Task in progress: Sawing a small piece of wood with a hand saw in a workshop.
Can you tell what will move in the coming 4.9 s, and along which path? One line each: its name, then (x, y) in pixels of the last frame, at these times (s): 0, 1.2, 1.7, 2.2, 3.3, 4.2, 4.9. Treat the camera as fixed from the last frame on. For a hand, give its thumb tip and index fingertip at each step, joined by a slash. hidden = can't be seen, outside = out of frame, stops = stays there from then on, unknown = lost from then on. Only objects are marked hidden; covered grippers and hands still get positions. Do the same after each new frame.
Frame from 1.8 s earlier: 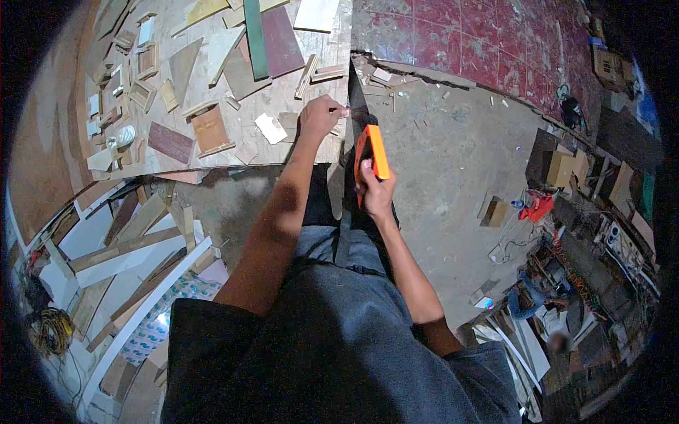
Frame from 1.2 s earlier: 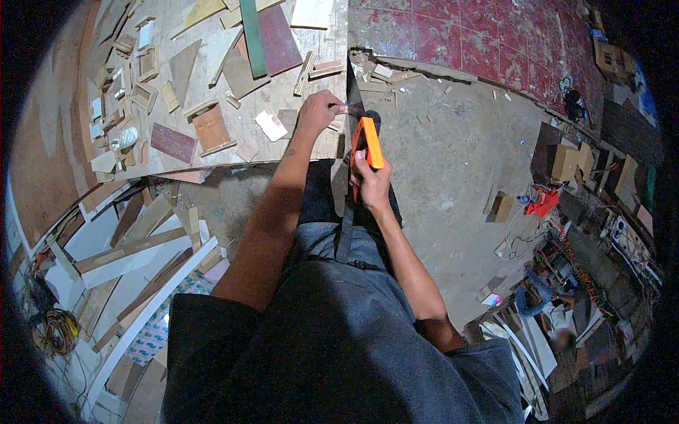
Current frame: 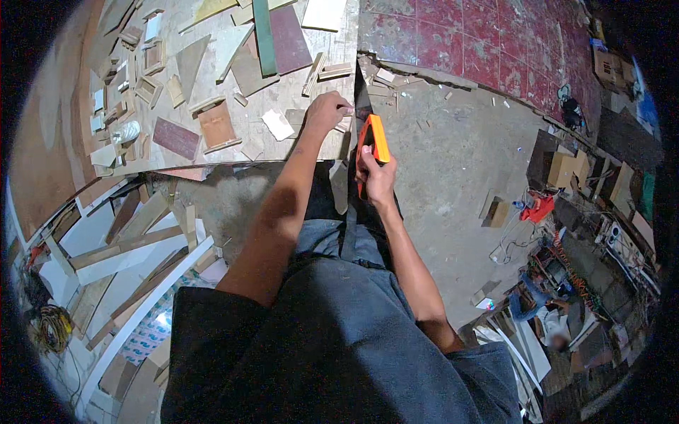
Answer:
hand saw with orange handle: (368, 119) (385, 183) (385, 187) (352, 55) outside outside outside
small pale wood block: (348, 110) hidden hidden (269, 161) (264, 177) (220, 178) (227, 182)
small pale wood block: (343, 126) (343, 126) (343, 126) (343, 126) (343, 126) (347, 120) (306, 135)
left hand: (350, 110)/(348, 106) (350, 115)/(350, 113) (351, 119)/(351, 115) (276, 156)/(270, 154) (271, 181)/(264, 167) (220, 184)/(217, 169) (230, 192)/(219, 170)
right hand: (364, 146)/(365, 156) (395, 195)/(398, 207) (396, 204)/(397, 212) (371, 99)/(382, 101) (326, 52)/(333, 32) (333, 141)/(334, 117) (287, 158)/(282, 133)

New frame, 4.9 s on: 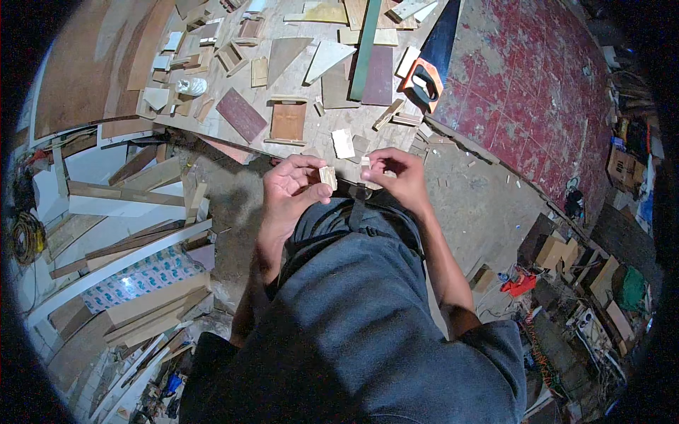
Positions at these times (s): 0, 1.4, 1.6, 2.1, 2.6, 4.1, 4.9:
small pale wood block: (328, 177) (377, 191) (372, 185) (352, 163) (342, 176) (333, 210) (326, 235)
small pale wood block: (365, 162) (391, 205) (381, 199) (413, 144) hidden (321, 259) (300, 295)
short thin wood strip: (388, 171) (388, 171) (388, 171) (388, 171) (381, 169) (326, 237) (308, 272)
left hand: (329, 187)/(323, 164) (376, 198)/(374, 173) (373, 187)/(368, 170) (351, 158)/(349, 152) (343, 174)/(339, 168) (336, 216)/(336, 199) (322, 238)/(326, 219)
right hand: (367, 177)/(369, 156) (378, 208)/(397, 173) (373, 203)/(388, 172) (408, 148)/(410, 144) (380, 173)/(382, 164) (359, 228)/(356, 210) (355, 251)/(350, 230)

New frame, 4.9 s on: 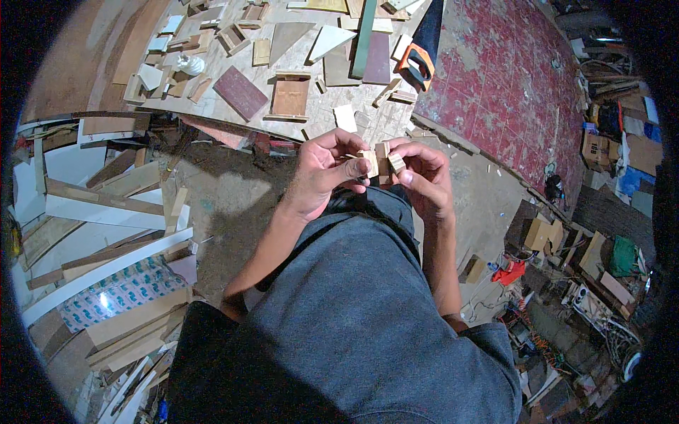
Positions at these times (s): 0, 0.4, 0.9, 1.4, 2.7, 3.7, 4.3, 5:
small pale wood block: (368, 163) (370, 164) (375, 158) (372, 161) (376, 171) (392, 171) stops
small pale wood block: (397, 163) (396, 164) (396, 158) (396, 156) (418, 153) (406, 163) stops
short thin wood strip: (383, 162) (384, 163) (386, 161) (387, 160) (389, 149) (403, 140) (401, 142) (401, 145)
left hand: (368, 162)/(365, 149) (370, 164)/(366, 150) (376, 158)/(374, 144) (377, 163)/(380, 138) (378, 157)/(372, 139) (390, 159)/(378, 145) (386, 157)/(376, 150) (384, 157)/(377, 151)
right hand: (401, 178)/(392, 157) (400, 178)/(392, 158) (398, 171)/(394, 150) (396, 170)/(396, 149) (412, 165)/(419, 145) (402, 181)/(415, 157) (404, 175)/(412, 153) (401, 178)/(406, 148)

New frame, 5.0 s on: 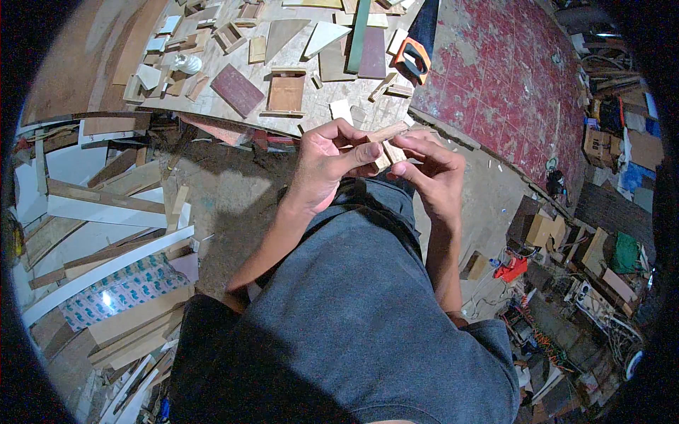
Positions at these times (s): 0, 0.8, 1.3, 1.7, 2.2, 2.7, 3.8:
small pale wood block: (382, 161) (389, 151) (388, 146) (399, 150) (391, 144) (426, 156) hidden
small pale wood block: (395, 152) (396, 139) (394, 133) (399, 137) (389, 136) (427, 152) hidden
short thin wood strip: (387, 132) (382, 126) (378, 119) (362, 135) (346, 135) (347, 140) (333, 135)
left hand: (373, 146)/(367, 141) (384, 141)/(371, 138) (372, 129)/(367, 130) (363, 135)/(365, 126) (350, 141)/(345, 136) (345, 143)/(344, 137) (329, 136)/(332, 136)
right hand: (392, 169)/(397, 137) (385, 165)/(398, 129) (388, 155)/(398, 122) (406, 150)/(398, 125) (393, 130)/(387, 130) (436, 142)/(427, 146) (352, 123)/(352, 119)

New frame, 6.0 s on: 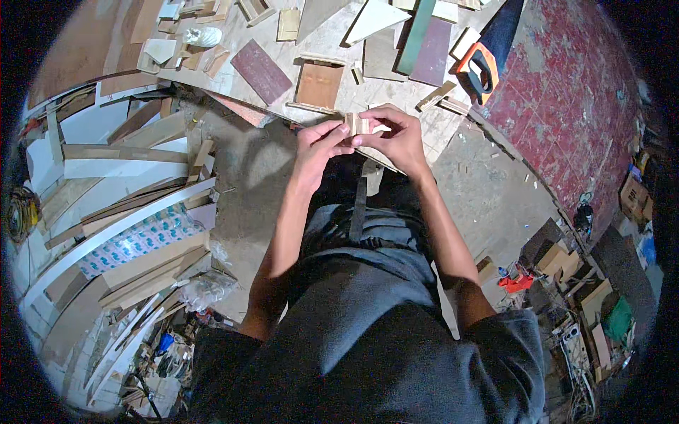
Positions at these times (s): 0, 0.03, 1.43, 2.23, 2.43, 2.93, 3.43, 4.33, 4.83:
small pale wood block: (358, 126) (358, 127) (359, 104) (345, 113) (351, 107) hidden hidden (352, 97) (363, 138)
small pale wood block: (364, 126) (365, 127) hidden (385, 85) (385, 85) (384, 88) (382, 91) (359, 97) (370, 143)
short thin wood strip: (350, 125) (351, 125) (352, 103) (339, 113) (343, 108) (339, 96) (339, 97) (343, 97) (353, 132)
left hand: (344, 126)/(353, 126) (344, 127)/(352, 126) (348, 104)/(348, 100) (337, 111)/(334, 107) (339, 106)/(337, 103) (339, 96)/(337, 92) (339, 95)/(336, 92) (340, 98)/(341, 93) (344, 132)/(352, 120)
right hand: (356, 140)/(360, 118) (356, 141)/(361, 118) (353, 113)/(363, 99) (348, 112)/(348, 107) (358, 106)/(361, 98) (382, 99)/(385, 85) (378, 99)/(383, 86) (360, 105)/(361, 91) (366, 154)/(374, 126)

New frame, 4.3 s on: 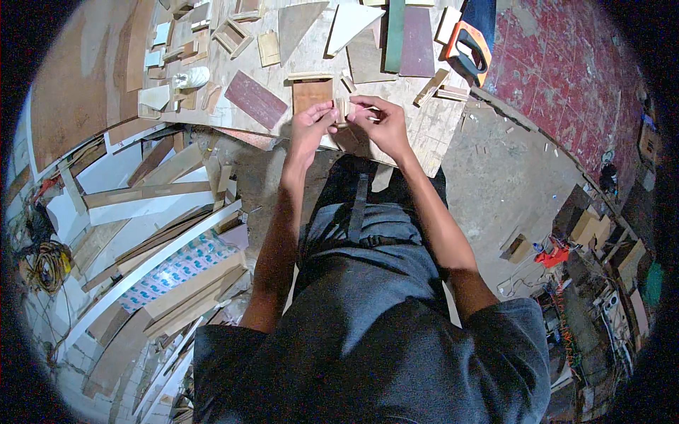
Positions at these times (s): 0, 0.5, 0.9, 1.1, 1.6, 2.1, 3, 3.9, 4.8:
small pale wood block: (346, 109) (355, 157) (369, 199) (385, 206) (443, 237) (500, 215) (518, 160) (512, 154) (514, 190)
small pale wood block: (351, 109) (359, 165) (371, 220) (389, 226) (459, 263) (520, 236) (542, 173) (531, 161) (536, 210)
short thin wood strip: (338, 110) (346, 153) (358, 187) (372, 196) (427, 223) (485, 211) (506, 162) (499, 162) (507, 211)
left hand: (336, 112)/(336, 106) (337, 155)/(343, 140) (346, 191)/(353, 169) (360, 197)/(369, 176) (418, 221)/(431, 206) (479, 211)/(480, 202) (502, 160)/(497, 156) (499, 163)/(495, 154) (513, 188)/(509, 191)
right hand: (356, 116)/(354, 102) (361, 172)/(363, 144) (374, 218)/(379, 182) (387, 225)/(395, 188) (440, 253)/(456, 215) (495, 232)/(511, 192) (521, 178)/(523, 139) (518, 171)/(519, 138) (514, 209)/(522, 174)

